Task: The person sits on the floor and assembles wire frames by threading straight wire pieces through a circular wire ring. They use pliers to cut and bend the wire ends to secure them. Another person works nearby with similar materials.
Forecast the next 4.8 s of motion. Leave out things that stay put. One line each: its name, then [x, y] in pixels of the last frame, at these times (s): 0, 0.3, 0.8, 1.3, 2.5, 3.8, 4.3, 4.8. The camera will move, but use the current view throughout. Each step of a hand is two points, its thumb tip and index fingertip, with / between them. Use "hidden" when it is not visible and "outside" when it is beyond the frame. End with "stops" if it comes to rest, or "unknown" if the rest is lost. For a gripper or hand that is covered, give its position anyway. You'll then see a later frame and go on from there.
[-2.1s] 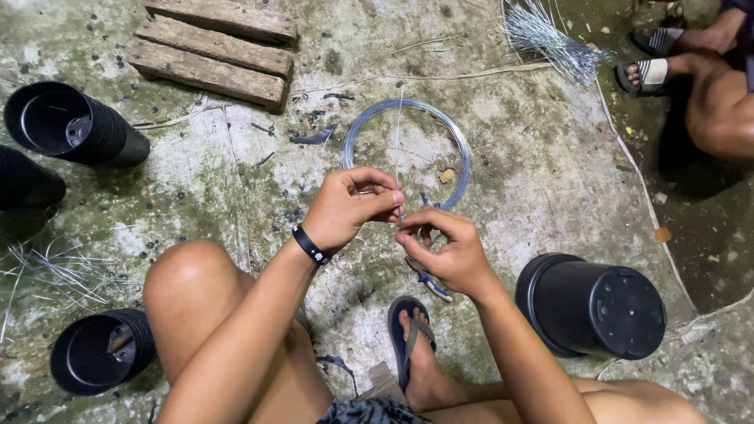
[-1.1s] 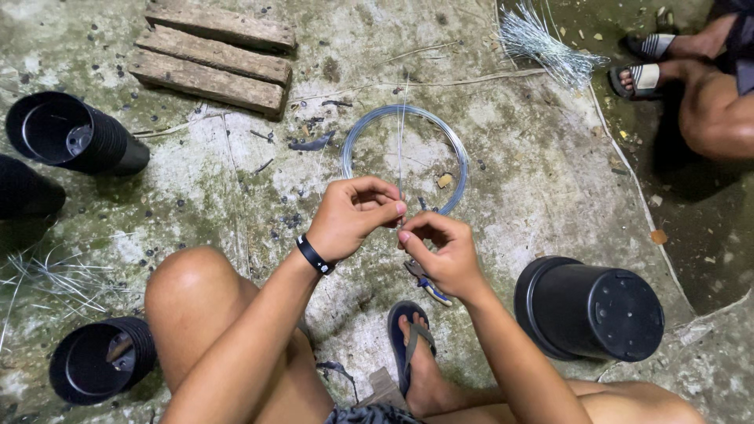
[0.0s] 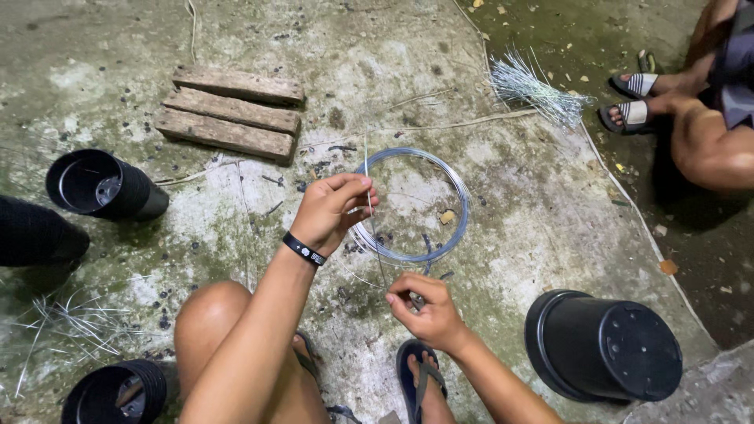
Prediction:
straight silver wire pieces: [371, 212] [357, 212] [339, 179] [333, 180] [324, 192] [335, 183] [289, 147] [343, 178]
left hand: [363, 182]/[369, 185] [348, 172]/[353, 175] [332, 138]/[336, 142] [327, 133]/[329, 137] [320, 135]/[324, 138] [325, 171]/[340, 161] [281, 136]/[286, 135] [336, 166]/[341, 165]
right hand: [390, 299]/[393, 300] [386, 311]/[390, 312] [379, 322]/[382, 324] [373, 339]/[377, 340] [381, 361]/[383, 360] [405, 320]/[408, 318] [451, 268]/[448, 270] [438, 259]/[440, 241]

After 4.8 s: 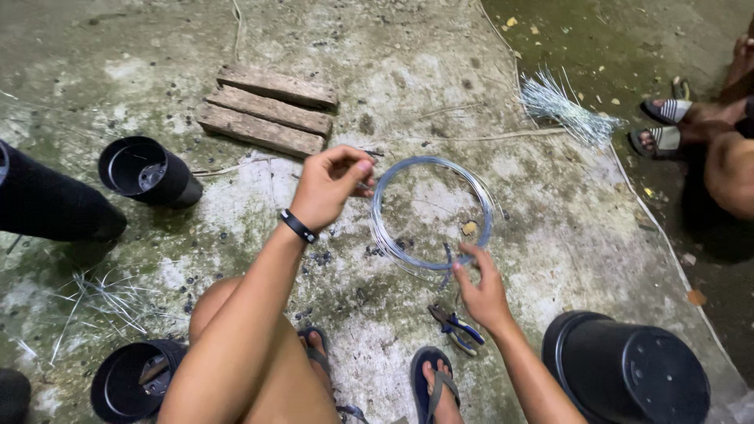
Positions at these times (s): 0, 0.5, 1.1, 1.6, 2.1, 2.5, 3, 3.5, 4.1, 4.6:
straight silver wire pieces: [371, 177] [416, 222] [431, 232] [436, 229] [434, 222] [433, 218] [432, 213] [428, 221] stops
left hand: [366, 165]/[370, 164] [408, 196]/[411, 192] [425, 227]/[429, 218] [430, 226]/[432, 222] [427, 214]/[429, 211] [424, 204]/[424, 199] [404, 177]/[407, 169] [427, 224]/[428, 221] [416, 201]/[417, 200] [409, 193]/[412, 191]
right hand: [456, 266]/[459, 248] [423, 247]/[420, 239] [433, 246]/[425, 243] [434, 243]/[430, 239] [434, 241]/[429, 238] [435, 241]/[428, 242] [439, 244]/[431, 243] [431, 242]/[428, 241] [434, 247]/[426, 249] [434, 248]/[428, 249]

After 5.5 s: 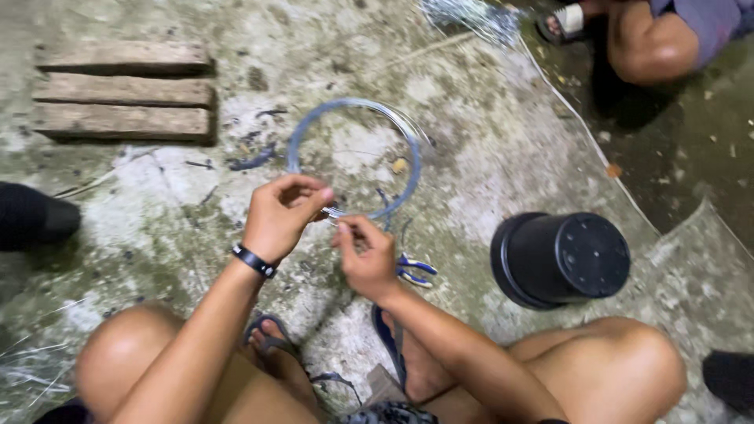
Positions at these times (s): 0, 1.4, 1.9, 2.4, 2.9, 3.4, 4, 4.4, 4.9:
straight silver wire pieces: [332, 210] [242, 193] [241, 187] [285, 212] [337, 236] [343, 213] [366, 206] [361, 199] [343, 182]
left hand: [324, 195]/[323, 192] [240, 195]/[242, 184] [241, 187]/[243, 176] [282, 212]/[287, 202] [334, 240]/[340, 234] [334, 226]/[337, 227] [349, 232]/[350, 232] [351, 226]/[354, 226] [339, 204]/[341, 201]
right hand: [341, 228]/[337, 227] [363, 257]/[362, 251] [365, 255]/[364, 249] [359, 232]/[349, 225] [358, 242]/[341, 237] [356, 215]/[386, 185] [379, 188]/[375, 178] [366, 195]/[361, 186] [342, 237]/[343, 234]

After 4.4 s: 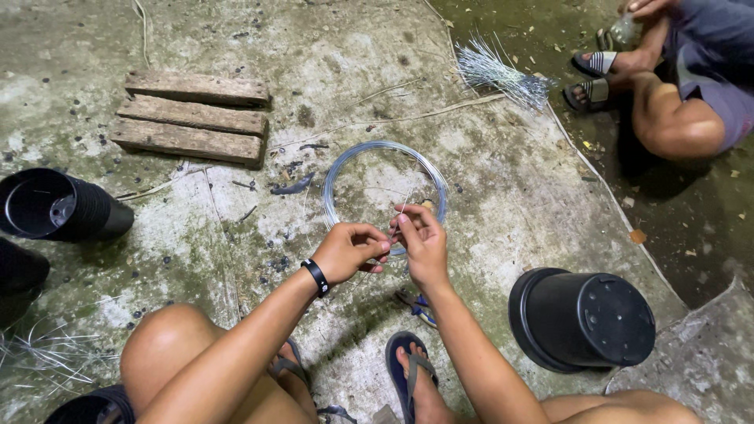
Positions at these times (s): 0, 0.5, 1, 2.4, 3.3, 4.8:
straight silver wire pieces: [397, 221] [381, 205] [372, 205] [361, 200] [360, 201] [366, 187]
left hand: [386, 245]/[388, 246] [375, 224]/[377, 221] [368, 207]/[371, 205] [359, 190]/[361, 191] [356, 194]/[362, 191] [373, 221]/[374, 215]
right hand: [402, 218]/[398, 209] [375, 255]/[376, 252] [364, 269]/[365, 267] [361, 297]/[360, 290] [366, 266]/[356, 266] [379, 248]/[368, 247]

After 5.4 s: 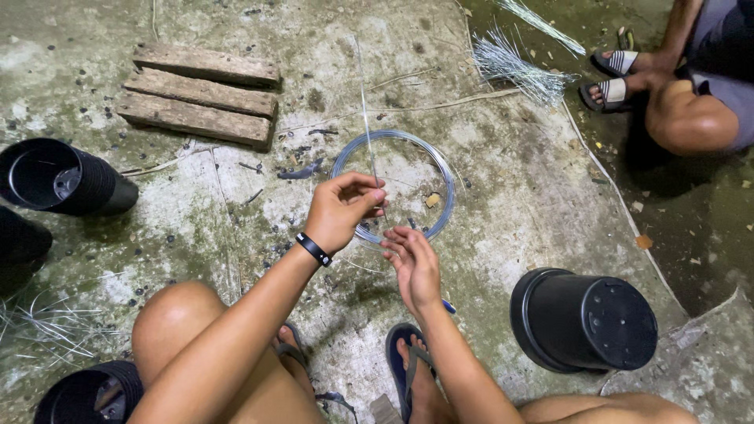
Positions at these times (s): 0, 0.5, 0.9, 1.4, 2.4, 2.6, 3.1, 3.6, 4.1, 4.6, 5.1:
straight silver wire pieces: [370, 147] [373, 168] [378, 174] [387, 173] [408, 169] [393, 186] [348, 192] [330, 199] [347, 199] [340, 201] [336, 200]
left hand: [379, 194]/[380, 186] [376, 189]/[377, 178] [387, 199]/[387, 189] [388, 212]/[388, 204] [402, 251]/[401, 244] [404, 261]/[402, 249] [333, 153]/[337, 146] [316, 144]/[308, 146] [336, 174]/[339, 181] [319, 156]/[307, 157] [313, 151]/[319, 152]
right hand: [411, 235]/[396, 229] [393, 243]/[387, 240] [389, 244]/[382, 241] [392, 248]/[391, 250] [411, 216]/[398, 208] [408, 220]/[397, 215] [383, 248]/[374, 245] [376, 261]/[368, 256] [381, 254]/[373, 249] [383, 259]/[376, 251] [374, 267]/[368, 260]

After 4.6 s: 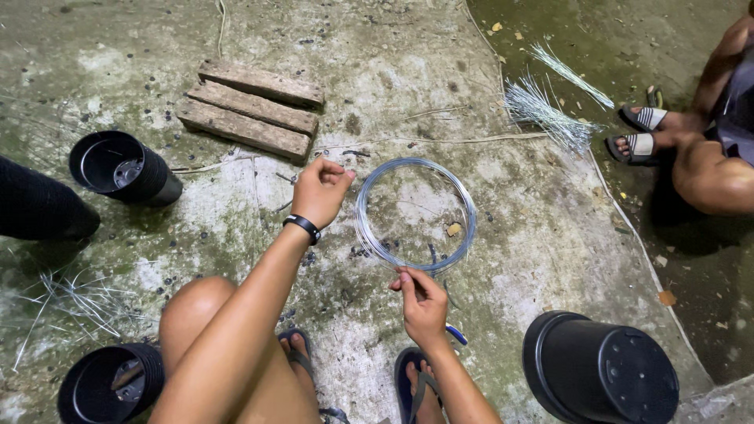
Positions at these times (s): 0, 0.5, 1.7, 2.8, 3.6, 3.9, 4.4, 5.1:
straight silver wire pieces: [368, 218] [365, 217] [405, 242] [409, 239] [410, 241] [410, 241] [407, 239] [400, 225]
left hand: [353, 175]/[342, 175] [348, 170]/[353, 171] [406, 230]/[407, 207] [407, 227]/[409, 211] [405, 227]/[408, 221] [403, 228]/[408, 224] [404, 224]/[407, 221] [382, 197]/[385, 194]
right hand: [402, 277]/[397, 269] [394, 283]/[388, 276] [410, 260]/[400, 255] [409, 259]/[400, 253] [412, 257]/[405, 254] [413, 260]/[404, 259] [413, 261]/[405, 257] [420, 260]/[414, 259]

